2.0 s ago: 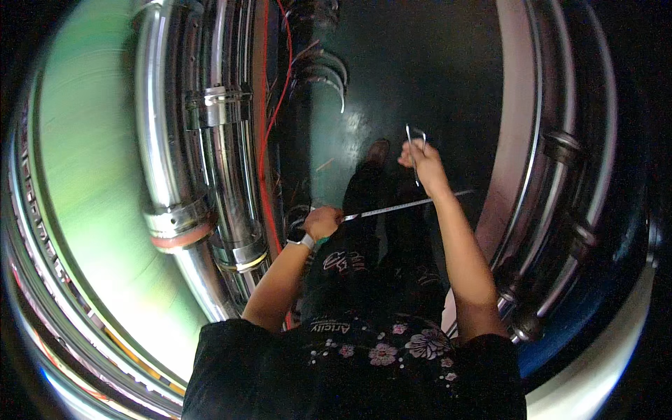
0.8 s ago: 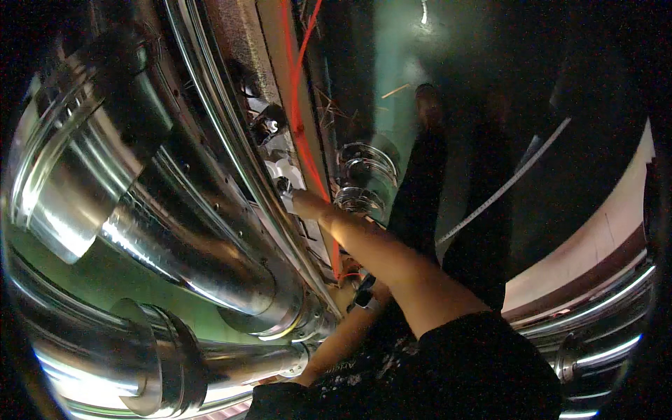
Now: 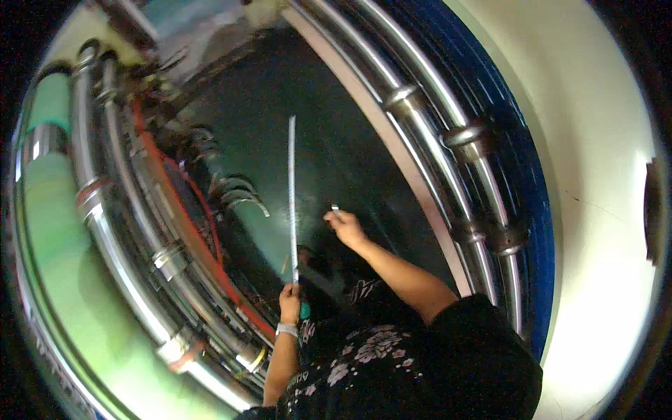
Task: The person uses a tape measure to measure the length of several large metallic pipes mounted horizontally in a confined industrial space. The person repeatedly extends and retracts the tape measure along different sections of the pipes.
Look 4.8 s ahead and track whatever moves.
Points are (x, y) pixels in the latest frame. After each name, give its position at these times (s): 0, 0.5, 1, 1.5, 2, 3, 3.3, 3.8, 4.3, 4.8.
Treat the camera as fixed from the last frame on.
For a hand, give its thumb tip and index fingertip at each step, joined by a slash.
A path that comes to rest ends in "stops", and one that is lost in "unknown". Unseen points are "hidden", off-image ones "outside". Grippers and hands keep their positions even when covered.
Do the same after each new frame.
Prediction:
green tape measure: (303, 310) (314, 309) (363, 349) (389, 384) (384, 365) (387, 362) (387, 364) (389, 366) (388, 361) (386, 358)
metal hex key: (335, 210) (322, 202) (308, 217) (305, 295) (164, 332) (137, 320) (181, 303) (192, 296) (181, 302) (269, 251)
left hand: (298, 283)/(302, 289) (303, 284)/(306, 290) (346, 331)/(353, 335) (371, 377)/(376, 376) (366, 359)/(371, 359) (370, 357)/(374, 356) (374, 359)/(378, 358) (381, 362)/(383, 360) (380, 358)/(384, 356) (378, 353)/(381, 351)
right hand: (332, 216)/(329, 218) (315, 202)/(310, 206) (290, 214)/(297, 215) (307, 297)/(308, 299) (169, 337)/(168, 327) (140, 322)/(138, 311) (183, 304)/(188, 300) (196, 295)/(199, 289) (184, 303)/(185, 295) (273, 248)/(276, 243)

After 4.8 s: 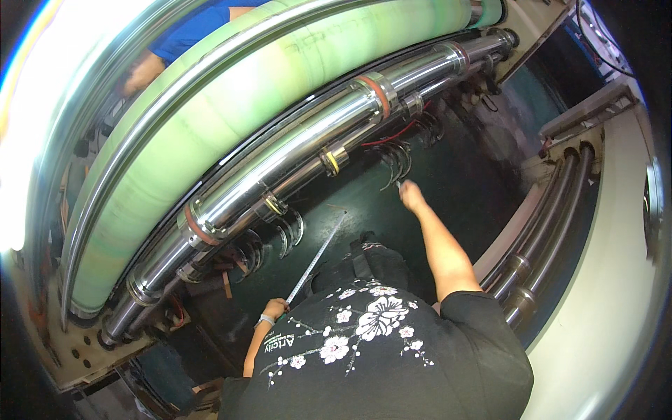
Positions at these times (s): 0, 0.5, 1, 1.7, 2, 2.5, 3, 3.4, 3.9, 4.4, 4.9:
green tape measure: (282, 313) (283, 314) (280, 314) (278, 310) (276, 302) (275, 307) (274, 309) (274, 309) (278, 310) (296, 316) (332, 311)
metal hex key: (399, 185) (399, 239) (385, 235) (378, 234) (377, 231) (375, 232) (353, 185) (336, 155) (334, 158) (336, 160) (340, 155)
left hand: (288, 303)/(291, 307) (288, 302)/(289, 306) (285, 302)/(288, 304) (284, 299)/(286, 304) (280, 297)/(281, 300) (280, 299)/(281, 302) (279, 299)/(280, 303) (279, 300)/(281, 305) (282, 304)/(283, 307) (296, 301)/(297, 302) (325, 293)/(328, 297)
right hand: (403, 187)/(405, 190) (397, 238)/(399, 244) (385, 237)/(386, 241) (382, 233)/(382, 239) (380, 231)/(380, 236) (380, 232)/(379, 238) (355, 190)/(354, 193) (337, 159)/(334, 163) (334, 160)/(332, 165) (337, 159)/(336, 172) (343, 154)/(356, 156)

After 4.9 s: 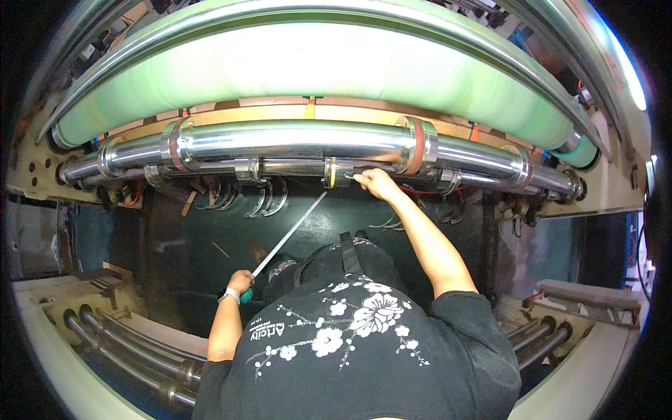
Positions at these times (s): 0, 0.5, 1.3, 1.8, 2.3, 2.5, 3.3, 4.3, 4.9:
green tape measure: (246, 295) (225, 291) (233, 295) (237, 296) (237, 292) (234, 294) (246, 257) (371, 246) (287, 213)
metal hex key: (352, 176) (432, 170) (426, 164) (424, 164) (435, 166) (452, 166) (234, 241) hidden hidden
left hand: (252, 277)/(252, 281) (233, 277)/(234, 281) (242, 279)/(242, 283) (246, 280)/(247, 283) (245, 277)/(245, 281) (247, 278)/(245, 284) (227, 259)/(229, 254) (126, 201)/(131, 197) (148, 191)/(153, 188)
right hand: (354, 177)/(365, 188) (432, 176)/(421, 185) (427, 171)/(412, 175) (426, 169)/(410, 175) (443, 168)/(445, 184) (446, 170)/(459, 184) (229, 247)/(233, 249) (373, 232)/(373, 234) (271, 200)/(275, 199)

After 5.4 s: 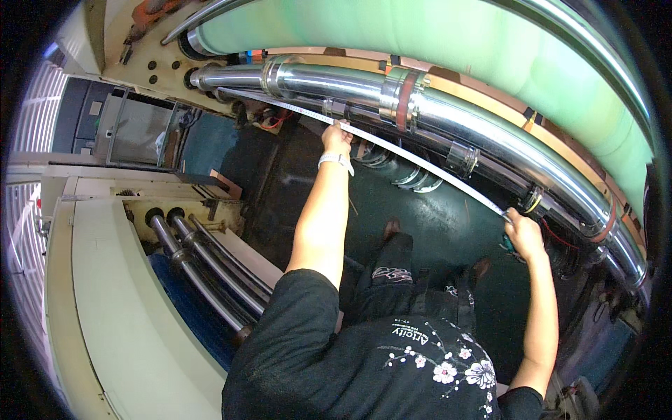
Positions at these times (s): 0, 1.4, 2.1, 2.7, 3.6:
green tape measure: (508, 243) (570, 246) (567, 252) (571, 248) (575, 247)
left hand: (335, 120)/(343, 120) (321, 114)/(329, 112) (315, 116)/(324, 119) (329, 117)/(335, 122) (329, 112)/(334, 115)
right hand: (510, 225)/(513, 219) (572, 246)/(574, 234) (567, 239)/(569, 234) (573, 243)/(575, 234) (576, 246)/(578, 236)

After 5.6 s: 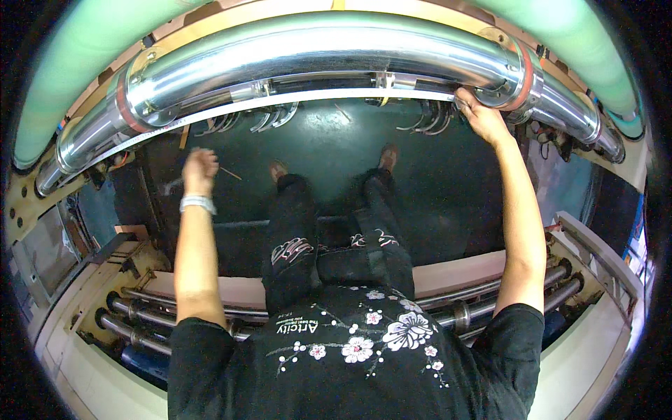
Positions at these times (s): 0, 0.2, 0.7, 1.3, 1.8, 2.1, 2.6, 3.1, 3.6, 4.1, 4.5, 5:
green tape measure: (468, 113) (469, 112) (464, 109) (467, 110) (470, 121) (476, 132) (484, 143) (452, 124) (445, 117) (450, 119) stops
metal hex key: hidden hidden hidden hidden hidden hidden (466, 120) (427, 96) (418, 94) stops
metal shaft collar with yellow ring: (391, 85) (391, 85) (389, 83) (356, 85) (350, 83) stops
left hand: (192, 148)/(203, 151) (318, 127)/(333, 133) (361, 89)/(385, 83) (341, 91)/(364, 88) (291, 106)/(300, 98) (280, 96)/(293, 90) (279, 95)/(289, 90) (279, 96)/(291, 92) (279, 95)/(291, 91) (305, 106)/(314, 101) (328, 91)/(350, 92) (328, 81)/(356, 79)
right hand: (461, 106)/(457, 93) (460, 105)/(457, 92) (459, 104)/(456, 94) (459, 104)/(456, 92) (460, 106)/(457, 94) (458, 110)/(457, 102) (471, 139)/(468, 127) (425, 107)/(428, 101) (420, 96)/(422, 95) (422, 95)/(425, 98) (420, 93)/(430, 99) (420, 93)/(432, 101)

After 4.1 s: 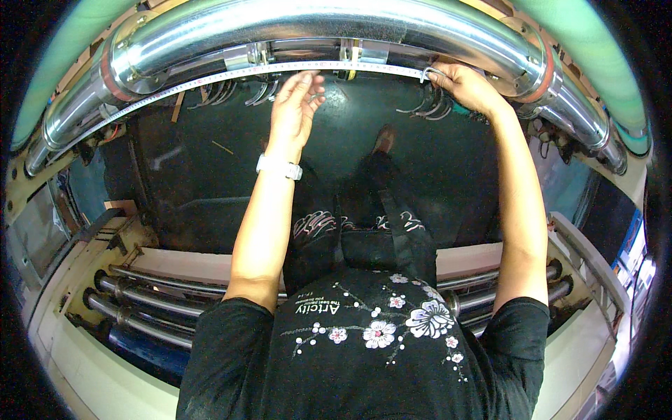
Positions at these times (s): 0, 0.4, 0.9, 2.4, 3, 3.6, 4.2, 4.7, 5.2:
left hand: (304, 79)/(314, 74) (330, 66)/(353, 68) (331, 55)/(361, 55) (335, 50)/(365, 51) (337, 51)/(364, 50) (336, 51)/(364, 51) (337, 52)/(364, 52) (320, 77)/(326, 75) (335, 59)/(337, 57)

